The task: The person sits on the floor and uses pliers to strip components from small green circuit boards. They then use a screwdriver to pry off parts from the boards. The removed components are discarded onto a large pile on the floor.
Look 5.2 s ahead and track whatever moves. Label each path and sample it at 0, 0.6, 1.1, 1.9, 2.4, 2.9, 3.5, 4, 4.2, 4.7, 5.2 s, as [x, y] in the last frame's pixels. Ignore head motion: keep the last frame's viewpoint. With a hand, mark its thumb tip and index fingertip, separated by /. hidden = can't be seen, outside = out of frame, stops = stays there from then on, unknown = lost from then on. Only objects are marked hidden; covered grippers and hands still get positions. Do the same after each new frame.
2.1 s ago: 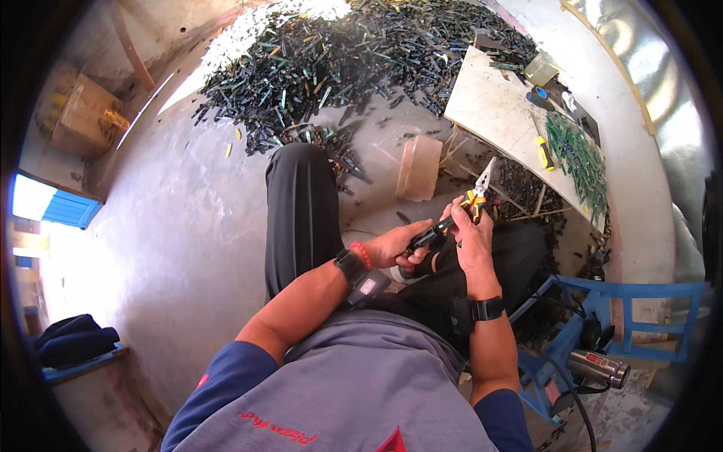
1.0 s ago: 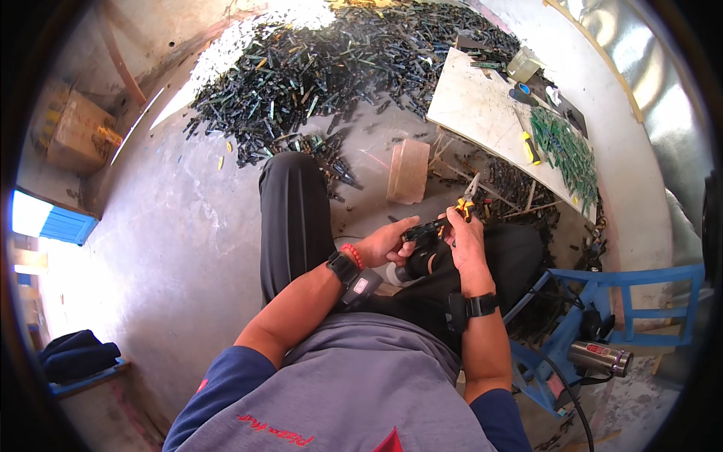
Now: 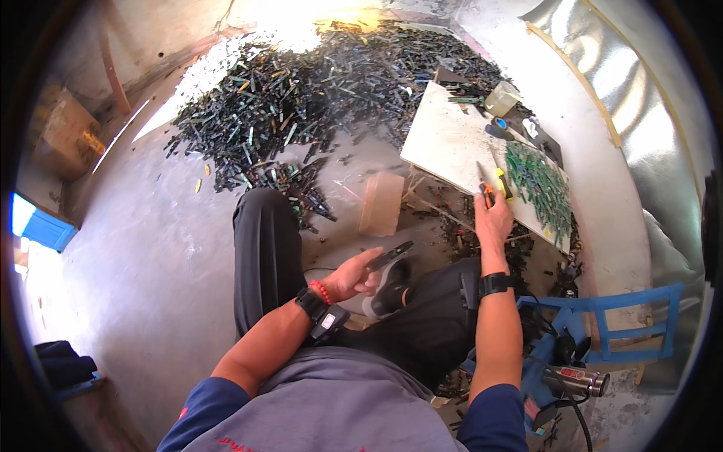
black plastic-cased circuit board strip: [390, 255] [387, 249] [391, 255] [380, 263] [378, 259] [374, 253] [380, 259] [382, 260] [382, 260] [378, 262] [374, 262]
left hand: [377, 246]/[366, 277] [373, 239]/[369, 268] [381, 244]/[375, 271] [361, 227]/[367, 261] [375, 239]/[381, 267] [372, 232]/[378, 261] [378, 238]/[386, 264] [377, 237]/[390, 266] [378, 240]/[393, 264] [378, 242]/[377, 275] [372, 240]/[373, 273]
right hand: [477, 196]/[494, 193] [450, 207]/[444, 215] [411, 238]/[407, 242] [386, 282]/[380, 285] [372, 279]/[366, 283] [431, 239]/[431, 240] [394, 241]/[391, 245] [396, 240]/[388, 244] [395, 241]/[388, 243] [474, 204]/[477, 202] [473, 189]/[494, 178]

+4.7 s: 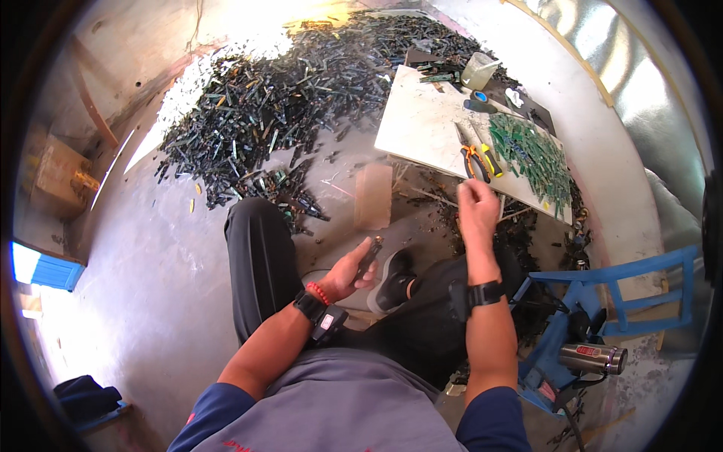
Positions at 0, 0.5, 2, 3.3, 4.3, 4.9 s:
orange-handled needle-nose pliers: [469, 151] [467, 151] [386, 272] [379, 274] [399, 257] [390, 266]
black plastic-cased circuit board strip: [368, 258] [364, 258] [364, 250] [363, 248] [356, 254] [356, 247]
left hand: [366, 238]/[369, 271] [360, 236]/[365, 270] [359, 232]/[365, 264] [359, 235]/[360, 267] [353, 238]/[356, 269] [349, 229]/[355, 262]
right hand: [462, 185]/[465, 182] [460, 169]/[482, 155] [386, 296]/[392, 281] [379, 299]/[388, 288] [415, 268]/[416, 254] [397, 288]/[398, 269]

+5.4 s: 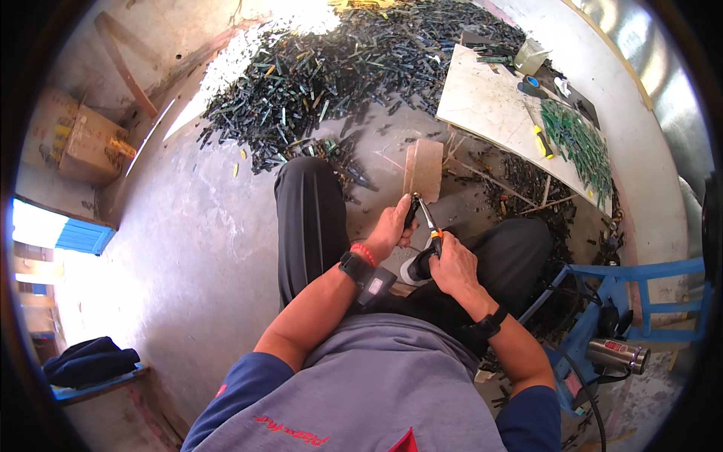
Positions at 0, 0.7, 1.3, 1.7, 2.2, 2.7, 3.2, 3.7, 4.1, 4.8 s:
orange-handled needle-nose pliers: [435, 233] [427, 233] [437, 223] [429, 236] [431, 233] [430, 231] [424, 232] [431, 232] [463, 227] [432, 244]
black plastic-cased circuit board strip: [411, 211] [410, 212] [406, 211] [408, 212] [409, 211] [410, 210] [408, 210] [409, 214] [414, 232] [411, 217]
left hand: [406, 193]/[410, 226] [406, 195]/[409, 228] [401, 194]/[408, 225] [405, 195]/[407, 226] [403, 192]/[407, 223] [405, 193]/[409, 223] [405, 196]/[407, 228] [404, 197]/[408, 230] [417, 215]/[410, 246] [407, 200]/[408, 234]
right hand: [435, 256]/[444, 240] [425, 258]/[437, 245] [446, 240]/[452, 228] [429, 262]/[422, 253] [429, 258]/[433, 243] [428, 255]/[438, 242] [423, 256]/[434, 246] [431, 256]/[442, 241] [478, 231]/[477, 224] [433, 268]/[428, 253]

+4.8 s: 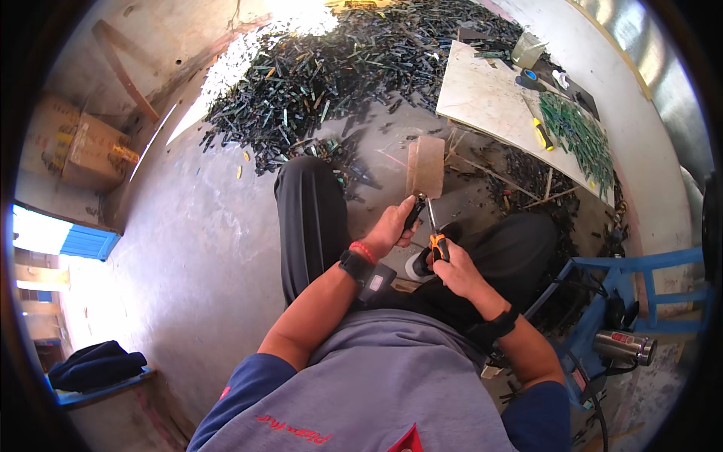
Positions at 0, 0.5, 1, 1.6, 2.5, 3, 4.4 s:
orange-handled needle-nose pliers: [436, 238] [432, 231] [428, 230] [429, 229] [471, 220] [436, 232] [434, 230]
right hand: [437, 262]/[432, 248] [431, 255]/[438, 244] [426, 255]/[436, 245] [429, 255]/[435, 243] [476, 244]/[476, 232] [437, 256]/[438, 238] [432, 253]/[444, 239]

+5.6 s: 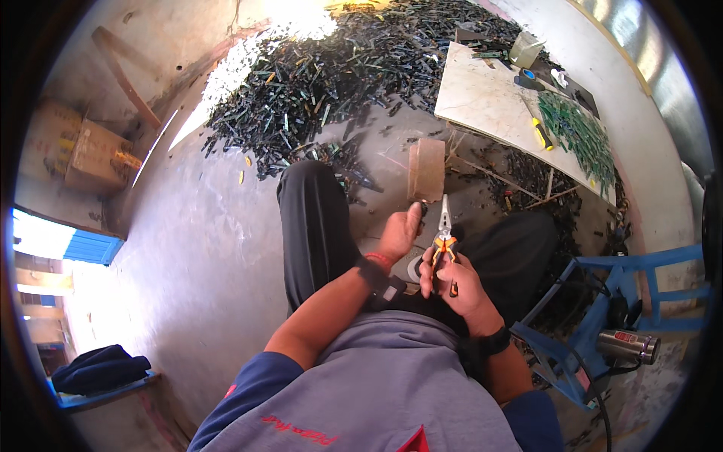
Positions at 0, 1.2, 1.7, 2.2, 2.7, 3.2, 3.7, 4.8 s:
right hand: [443, 274]/[430, 263] [434, 255]/[447, 235] [434, 257]/[445, 241] [441, 256]/[445, 245] [448, 262]/[436, 253] [442, 259]/[446, 242] [443, 257]/[452, 240] [452, 265]/[437, 260]

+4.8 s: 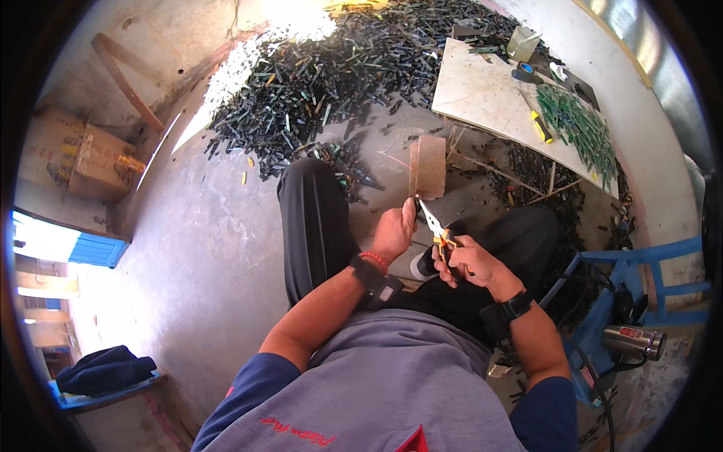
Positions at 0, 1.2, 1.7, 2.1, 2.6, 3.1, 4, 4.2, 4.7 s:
orange-handled needle-nose pliers: [442, 237] [430, 234] [428, 232] [428, 233] [430, 234] [431, 236] [443, 243] [443, 243] [445, 235]
left hand: [411, 199]/[409, 229] [409, 195]/[413, 219] [413, 215]/[418, 199] [413, 214]/[416, 201] [409, 193]/[411, 228] stops
right hand: [452, 261]/[437, 256] [444, 260]/[415, 250] [441, 257]/[412, 247] [442, 257]/[412, 246] [447, 255]/[415, 245] [445, 258]/[416, 249] [452, 267]/[438, 262] [452, 269]/[434, 261] [446, 257]/[448, 240]

